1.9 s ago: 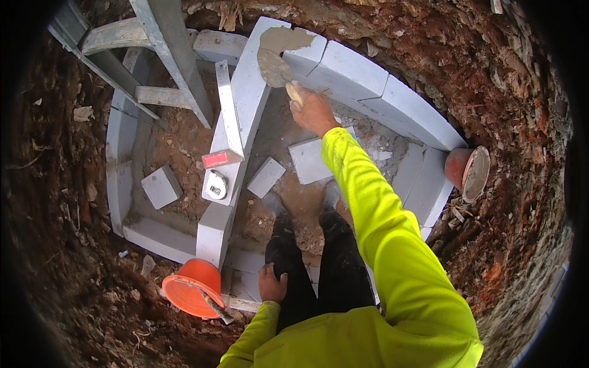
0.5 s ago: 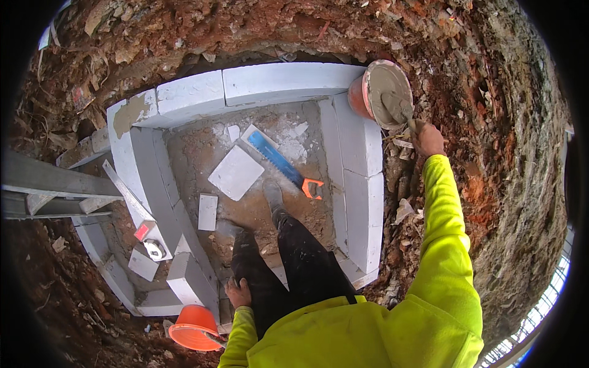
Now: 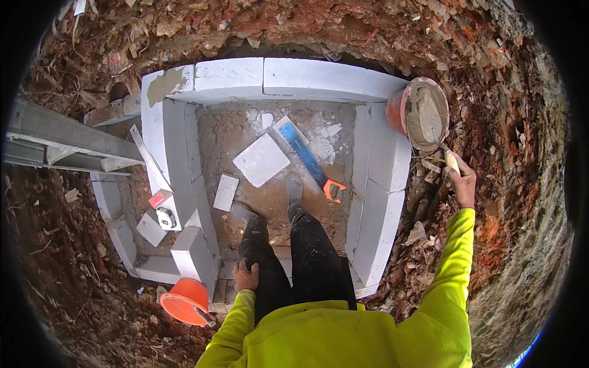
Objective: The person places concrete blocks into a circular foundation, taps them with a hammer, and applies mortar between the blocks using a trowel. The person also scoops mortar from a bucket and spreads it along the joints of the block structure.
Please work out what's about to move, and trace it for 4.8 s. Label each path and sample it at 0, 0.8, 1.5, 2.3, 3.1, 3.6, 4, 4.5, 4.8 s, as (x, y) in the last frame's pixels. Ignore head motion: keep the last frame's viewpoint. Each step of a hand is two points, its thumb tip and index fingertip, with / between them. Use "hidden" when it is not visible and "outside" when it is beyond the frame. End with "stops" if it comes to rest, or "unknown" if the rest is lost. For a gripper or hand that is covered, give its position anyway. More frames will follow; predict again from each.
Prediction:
trowel with wooden handle: (438, 136) (281, 82) (223, 90) (197, 87) (174, 95) (215, 103) (422, 149) (428, 136) (427, 143)
right hand: (448, 167)/(449, 151) (294, 110)/(295, 87) (228, 105)/(233, 97) (203, 103)/(212, 90) (183, 109)/(177, 91) (235, 122)/(239, 104) (416, 180)/(426, 172) (447, 149)/(444, 137) (431, 164)/(431, 152)

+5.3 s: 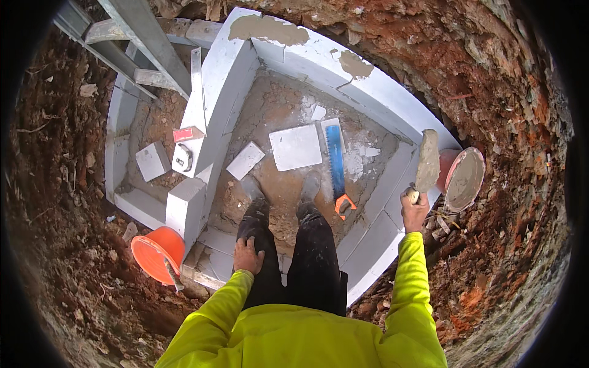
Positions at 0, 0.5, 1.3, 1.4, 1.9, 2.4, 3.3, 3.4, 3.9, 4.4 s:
trowel with wooden handle: (424, 169) (280, 72) (274, 66) (277, 68) (278, 65) (285, 64) (307, 71) (313, 82) (303, 74) (329, 67)
left hand: (262, 253)/(252, 237) (252, 259)/(241, 243) (259, 256)/(248, 241) (263, 257)/(252, 242) (273, 257)/(260, 243) stops
right hand: (404, 195)/(409, 192) (283, 91)/(289, 89) (273, 86)/(278, 87) (272, 92)/(277, 89) (279, 78)/(283, 80) (285, 87)/(289, 81) (310, 85)/(313, 86) (313, 100)/(315, 99) (295, 96)/(299, 95) (330, 74)/(325, 80)

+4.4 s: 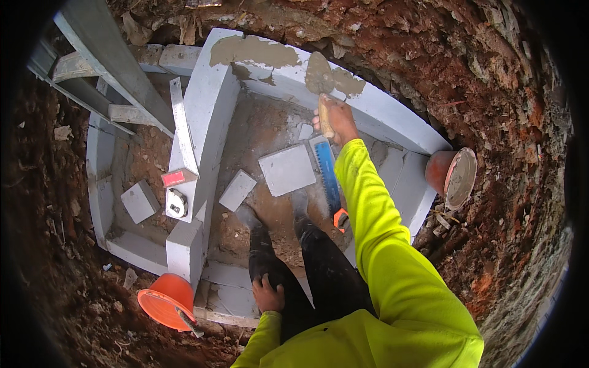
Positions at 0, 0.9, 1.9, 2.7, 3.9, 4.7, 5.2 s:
trowel with wooden handle: (321, 87) (378, 145) (471, 223) (433, 181) (119, 90) (363, 196) (377, 180)
faded orange bucket of smooth mortar: (453, 177) (453, 177) (456, 175) (358, 209) (177, 110) stops
left hand: (280, 287)/(266, 275) (270, 283)/(257, 271) (248, 305)/(233, 297) (267, 328)/(255, 325) (268, 336)/(262, 333) (252, 320)/(251, 317) (191, 314)/(198, 297)
right hand: (323, 95)/(318, 101) (377, 155)/(372, 160) (464, 203)/(465, 202) (415, 199)/(411, 194) (163, 108)/(152, 87) (393, 214)/(393, 204) (414, 204)/(418, 195)

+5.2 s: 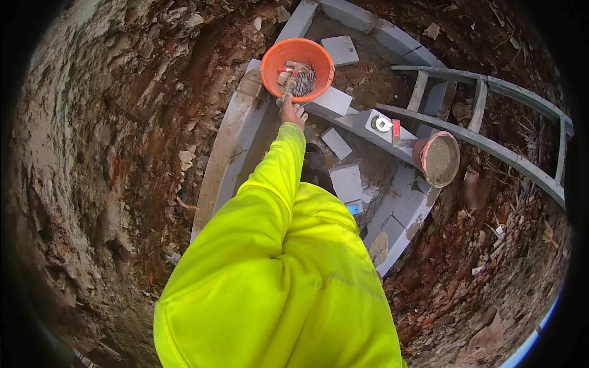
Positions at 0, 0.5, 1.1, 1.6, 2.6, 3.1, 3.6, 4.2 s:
trowel with wooden handle: (378, 250) (390, 222) (405, 199) (396, 227) (395, 107) (264, 68) (223, 137) (247, 215)
bright orange bucket of nails and tools: (297, 71) (297, 71) (298, 74) (333, 86) stops
hammer: (291, 86) (294, 78) (333, 70) (367, 66) (358, 71) stops
left hand: (286, 93)/(287, 99) (291, 76)/(300, 85) (306, 51)/(306, 57) (342, 67)/(341, 73) (223, 113)/(213, 104) (234, 176)/(227, 166) (291, 247)/(288, 248) (282, 276)/(279, 274)
right hand: (365, 275)/(369, 275) (382, 246)/(386, 246) (396, 228)/(401, 223) (387, 252)/(391, 249) (399, 142)/(395, 140) (303, 123)/(292, 97) (223, 155)/(210, 150) (261, 218)/(259, 210)

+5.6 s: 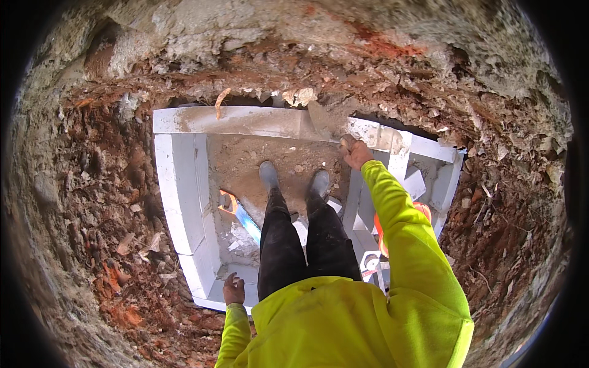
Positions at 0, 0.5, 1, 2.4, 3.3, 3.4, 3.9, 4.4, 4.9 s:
trowel with wooden handle: (329, 128) (324, 151) (265, 144) (552, 258) hidden hidden hidden hidden hidden
left hand: (241, 280)/(235, 272) (240, 275)/(234, 266) (225, 283)/(220, 276) (265, 191)/(279, 144) unknown
right hand: (340, 151)/(342, 140) (314, 172)/(321, 165) (253, 166)/(265, 155) (510, 274)/(516, 271) unknown

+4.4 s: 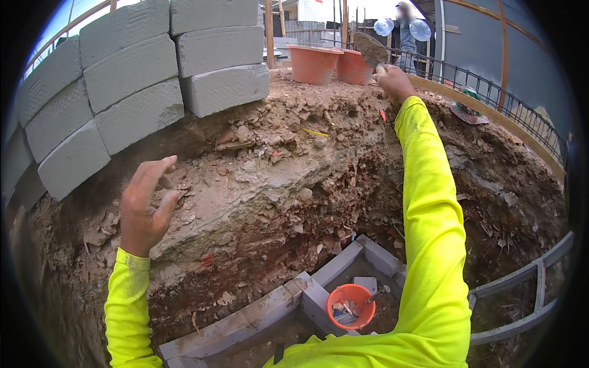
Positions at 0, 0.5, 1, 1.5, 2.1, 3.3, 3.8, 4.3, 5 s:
trowel with wooden handle: (374, 55) (376, 61) (372, 61) (371, 62) (378, 68) hidden hidden hidden (209, 367)
faded orange bucket of coarse mortar: hidden hidden hidden hidden hidden (373, 96) (337, 191) (244, 352) outside
left hand: (168, 195)/(171, 159) (208, 124)/(225, 89) (223, 99)/(240, 72) (217, 99)/(233, 72) (260, 83)/(270, 60) (412, 20)/(408, 18) (419, 150)/(416, 143) (248, 344)/(244, 353) outside
right hand: (374, 73)/(378, 78) (380, 74)/(381, 81) (375, 74)/(374, 79) (373, 74)/(372, 80) (368, 84)/(371, 83) (379, 122)/(374, 110) (363, 214)/(353, 205) (307, 334)/(303, 336) (229, 359)/(221, 355)

